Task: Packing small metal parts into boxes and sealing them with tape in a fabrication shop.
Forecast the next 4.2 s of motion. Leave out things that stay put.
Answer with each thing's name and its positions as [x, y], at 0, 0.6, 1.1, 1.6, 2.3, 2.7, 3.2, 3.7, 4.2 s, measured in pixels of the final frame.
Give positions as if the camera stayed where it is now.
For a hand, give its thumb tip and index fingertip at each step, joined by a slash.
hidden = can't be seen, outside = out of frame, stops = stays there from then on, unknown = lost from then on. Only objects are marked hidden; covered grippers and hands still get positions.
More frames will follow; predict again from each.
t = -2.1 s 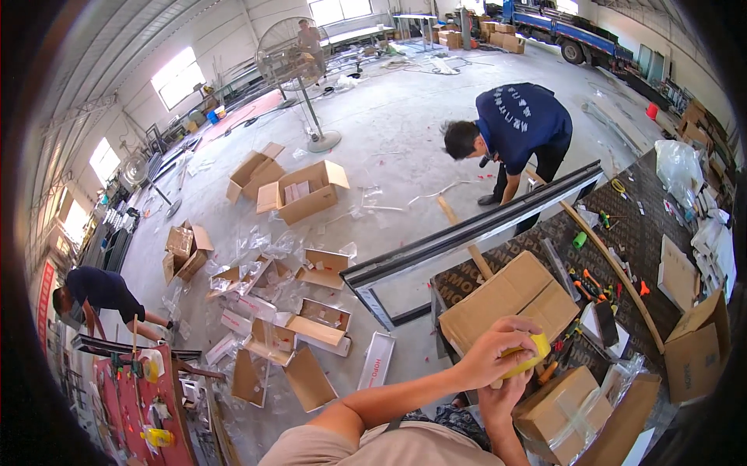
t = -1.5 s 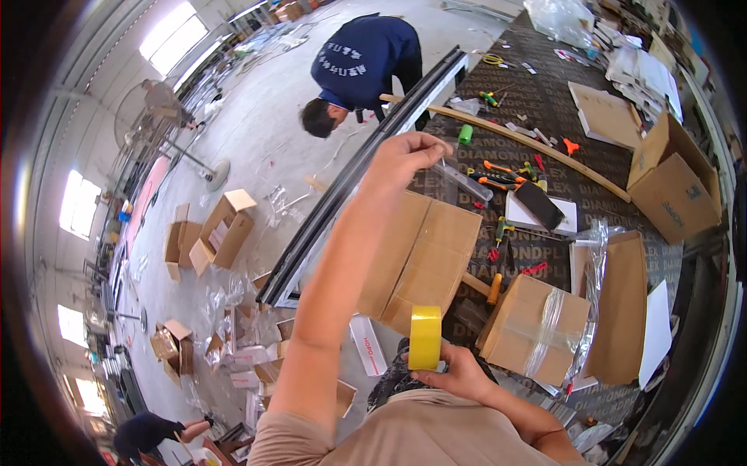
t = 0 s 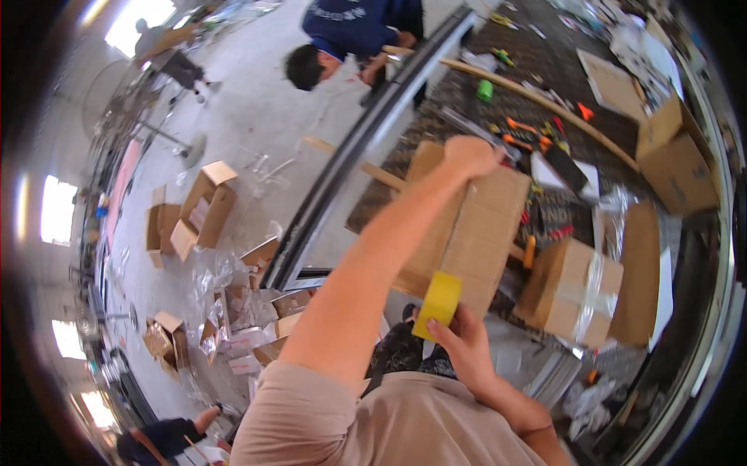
yellow packing tape roll: [438, 306] [418, 324] [423, 325] [425, 311] [421, 324] [427, 325] [442, 324] [429, 332] [417, 350]
orange-handled knife: [529, 250] [529, 250] [529, 250] [529, 250] [550, 234] [561, 225] [491, 357] [478, 361] [482, 367]
left hand: [504, 151]/[481, 160] [504, 149]/[483, 157] [470, 294]/[465, 251] [415, 321]/[403, 301] [428, 309]/[425, 301] [424, 315]/[427, 304] [443, 304]/[442, 299] [432, 308]/[430, 304] [427, 325]/[430, 325]
right hand: [432, 324]/[433, 311] [407, 339]/[412, 329] [427, 321]/[431, 309] [433, 338]/[441, 329] [527, 234]/[527, 225] [546, 198]/[544, 192] [468, 338]/[459, 319] [454, 342]/[449, 325] [455, 355]/[445, 338]

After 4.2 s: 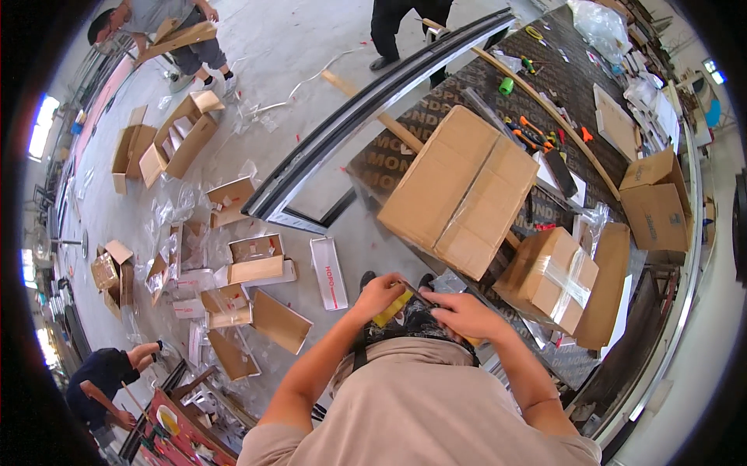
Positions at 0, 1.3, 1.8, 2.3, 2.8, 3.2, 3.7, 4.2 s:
yellow packing tape roll: [391, 306] [528, 307] [568, 280] stops
orange-handled knife: [461, 331] [504, 230] [504, 230] [504, 230] [504, 230] [504, 230] hidden hidden
long white HOPO box: [602, 283] [602, 283] [602, 283] [601, 268] [589, 258] [588, 265] [575, 274] [599, 266]
left hand: [405, 282]/[407, 283] [513, 281]/[516, 257] [525, 270]/[523, 250] [523, 257]/[521, 242] [535, 254]/[529, 247] [525, 248]/[522, 244] [526, 246]/[523, 246] [530, 237]/[522, 238]
right hand: [439, 313]/[428, 295] [533, 309]/[549, 287] [562, 308]/[573, 308] [586, 283]/[597, 279] [558, 293]/[570, 284] [564, 293]/[580, 284] [563, 301]/[560, 300] [585, 301]/[578, 293]

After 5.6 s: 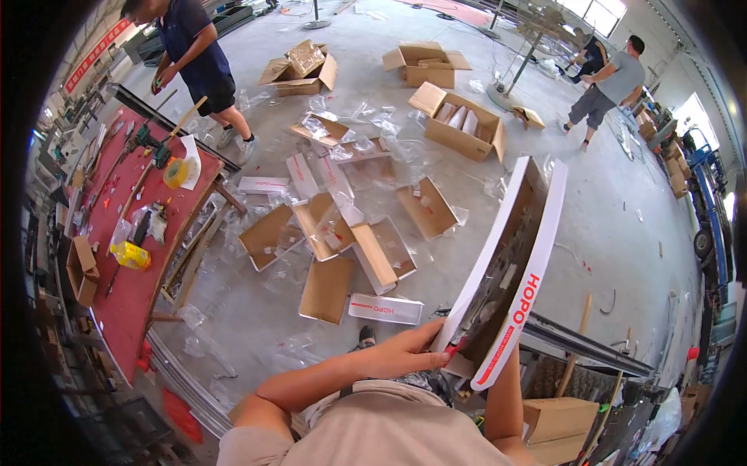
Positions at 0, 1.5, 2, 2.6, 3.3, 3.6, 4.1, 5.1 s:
long white HOPO box: [508, 274] [497, 84] [487, 70] [505, 74] [508, 98] [514, 104] [496, 101] [495, 102]
left hand: [449, 357]/[454, 324] [461, 128]/[465, 93] [443, 122]/[461, 93] [461, 130]/[477, 105] [467, 147]/[470, 119] [470, 117]/[473, 111] [464, 127]/[463, 129] [424, 145]/[423, 152]
right hand: [526, 299]/[497, 285] [527, 131]/[496, 123] [523, 120]/[496, 116] [533, 122]/[509, 117] [507, 136]/[503, 136] [501, 140]/[500, 141] [480, 134]/[484, 137] [488, 141]/[487, 145]

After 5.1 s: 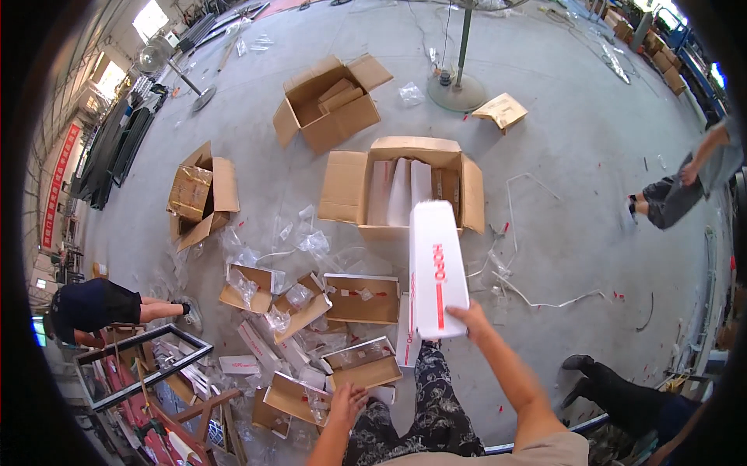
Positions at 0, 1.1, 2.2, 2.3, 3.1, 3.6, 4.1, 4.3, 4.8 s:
long white HOPO box: [438, 268] [451, 258] hidden hidden hidden hidden hidden hidden hidden
left hand: [349, 384]/[353, 384] [347, 409]/[353, 406] outside outside outside outside outside outside unknown
right hand: [448, 310]/[449, 301] [444, 403]/[444, 402] outside outside unknown

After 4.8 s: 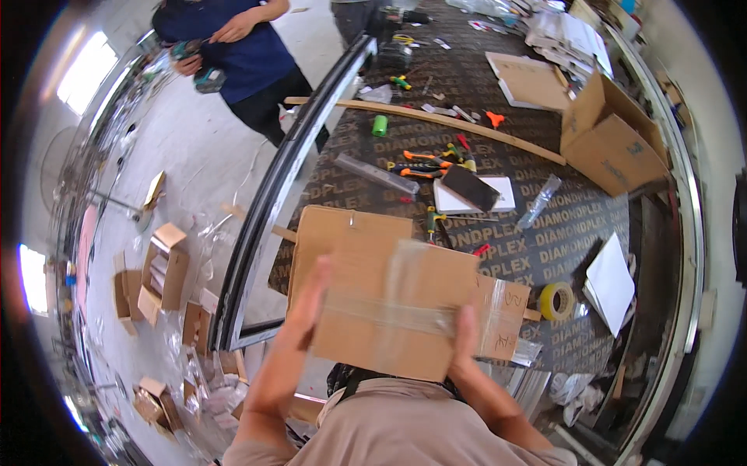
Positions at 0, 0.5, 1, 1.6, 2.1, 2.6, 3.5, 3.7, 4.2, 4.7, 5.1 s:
cardboard box with crossed tape: [392, 308] [338, 290] [335, 289] [337, 289] [344, 285] [341, 292] [333, 321] [351, 328] [335, 326] [340, 326] [337, 300]
cardboard box with handwriting: [500, 318] [484, 317] [483, 317] [483, 317] [483, 317] [483, 317] [483, 317] [483, 317] [483, 319] [454, 320] [469, 311]
black smartphone: [469, 188] [469, 188] [469, 188] [535, 238] hidden hidden [538, 251] stops
small white printed box: [474, 196] [474, 196] [474, 196] [474, 196] [468, 195] [451, 182] [343, 236] [339, 245] [341, 239] stops
left hand: [323, 258]/[345, 259] [294, 254]/[295, 246] [285, 257]/[287, 253] [288, 257]/[289, 252] [296, 255]/[297, 250] [301, 231]/[299, 218] [280, 274]/[289, 276] [324, 272]/[326, 274] [280, 260]/[277, 249] [287, 258]/[284, 249] [292, 252]/[289, 244]
right hand: [467, 305]/[459, 281] [521, 299]/[537, 294] [491, 223]/[506, 202] [532, 256]/[550, 248] [494, 215]/[489, 172] [479, 216]/[489, 165] [371, 239]/[352, 207] [362, 246]/[348, 215] [525, 300]/[526, 300] [494, 316]/[497, 301] [495, 327]/[525, 290]

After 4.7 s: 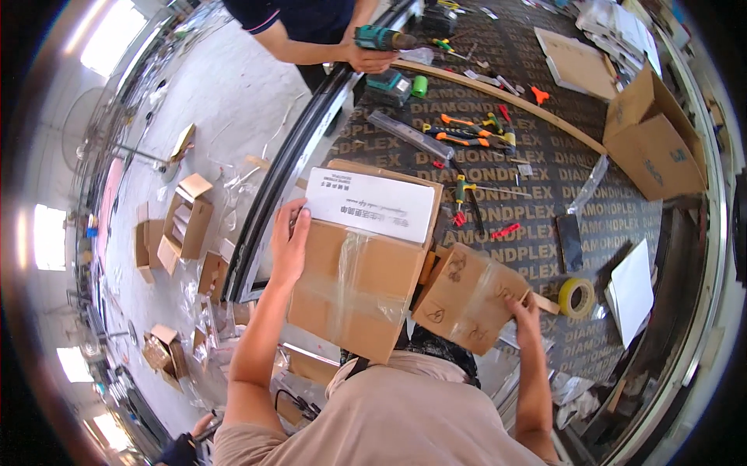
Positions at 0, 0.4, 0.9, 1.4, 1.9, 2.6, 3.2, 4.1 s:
cardboard box with crossed tape: [353, 289] [353, 262] [353, 262] hidden hidden hidden hidden hidden
cardboard box with handwriting: [470, 298] [487, 291] [417, 277] [331, 294] [346, 290] [338, 310] [338, 310] [342, 298]
small green roll: [419, 86] [419, 86] [419, 86] [419, 86] [419, 86] [417, 106] [414, 137] [480, 247]
left hand: [305, 213]/[303, 203] [311, 206]/[309, 199] [290, 242]/[299, 235] [253, 323]/[270, 300] [263, 334]/[279, 305] [210, 349]/[234, 332] [311, 202]/[315, 183] [355, 248]/[356, 218]
right hand: [512, 300]/[516, 285] [511, 313]/[548, 279] [500, 296]/[505, 267] [403, 165]/[412, 149] [385, 187]/[391, 169] [421, 101]/[419, 80] [424, 115]/[401, 132] [536, 271]/[551, 263]

